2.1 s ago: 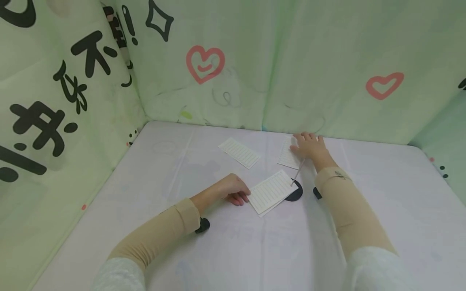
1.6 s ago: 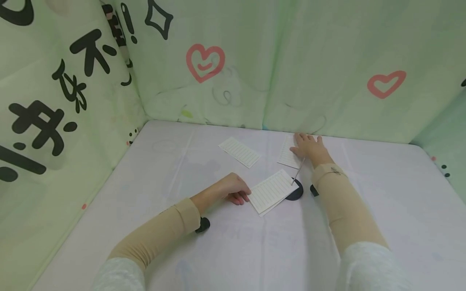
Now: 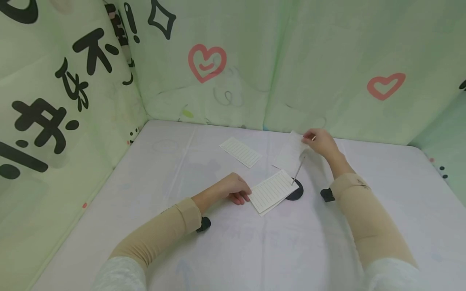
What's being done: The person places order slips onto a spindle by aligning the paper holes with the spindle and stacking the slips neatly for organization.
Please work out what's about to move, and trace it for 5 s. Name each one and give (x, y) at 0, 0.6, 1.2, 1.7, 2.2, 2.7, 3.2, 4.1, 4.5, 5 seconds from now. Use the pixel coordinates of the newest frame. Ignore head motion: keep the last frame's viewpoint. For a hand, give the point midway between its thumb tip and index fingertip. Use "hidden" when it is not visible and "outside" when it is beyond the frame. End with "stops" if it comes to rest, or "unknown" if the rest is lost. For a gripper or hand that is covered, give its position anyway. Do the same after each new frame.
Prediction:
white lined order slip: (290, 152) (292, 133) (288, 137) (283, 151) (280, 154) (282, 161) (280, 164) (282, 166) (282, 168) (281, 171)
left hand: (256, 193) (256, 193) (255, 173) (262, 149) (262, 156) (263, 164) (262, 168) (265, 172) (265, 174) (265, 177)
right hand: (308, 140) (319, 134) (317, 136) (310, 145) (309, 148) (313, 155) (312, 158) (311, 159) (311, 162) (311, 166)

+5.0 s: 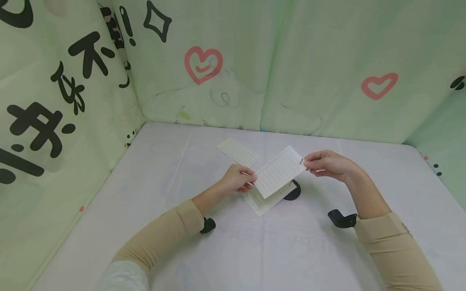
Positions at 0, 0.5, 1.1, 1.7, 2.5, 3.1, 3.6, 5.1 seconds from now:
white lined order slip: (278, 171) (274, 183) (270, 191) stops
left hand: (262, 178) (258, 188) (254, 194) (254, 195) (236, 156) (230, 144) (232, 145) (232, 139)
right hand: (307, 165) (302, 177) (299, 185) stops

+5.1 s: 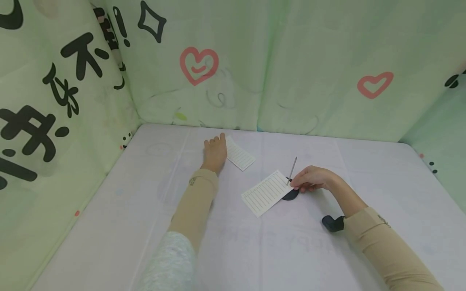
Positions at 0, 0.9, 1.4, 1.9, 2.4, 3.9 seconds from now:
white lined order slip: (238, 154) (246, 141) (258, 147) (277, 165) (300, 192) (277, 165)
left hand: (229, 140) (234, 136) (243, 139) (260, 149) (281, 165) (265, 172)
right hand: (296, 185) (296, 185) (298, 184) (312, 153) (307, 154) (307, 151)

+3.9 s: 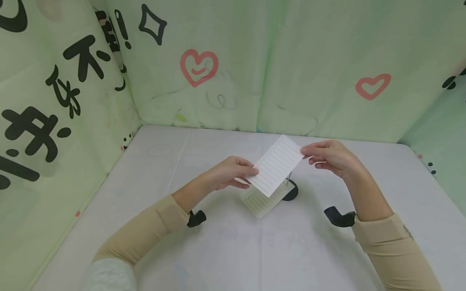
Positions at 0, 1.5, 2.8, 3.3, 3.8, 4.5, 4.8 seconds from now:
white lined order slip: (276, 166) (274, 169) (276, 168) (275, 173) (269, 185) (267, 191) (267, 191)
left hand: (264, 172) (261, 175) (262, 175) (261, 179) (255, 188) (254, 193) (253, 194)
right hand: (306, 152) (302, 155) (303, 157) (301, 164) (297, 179) (295, 184) (295, 184)

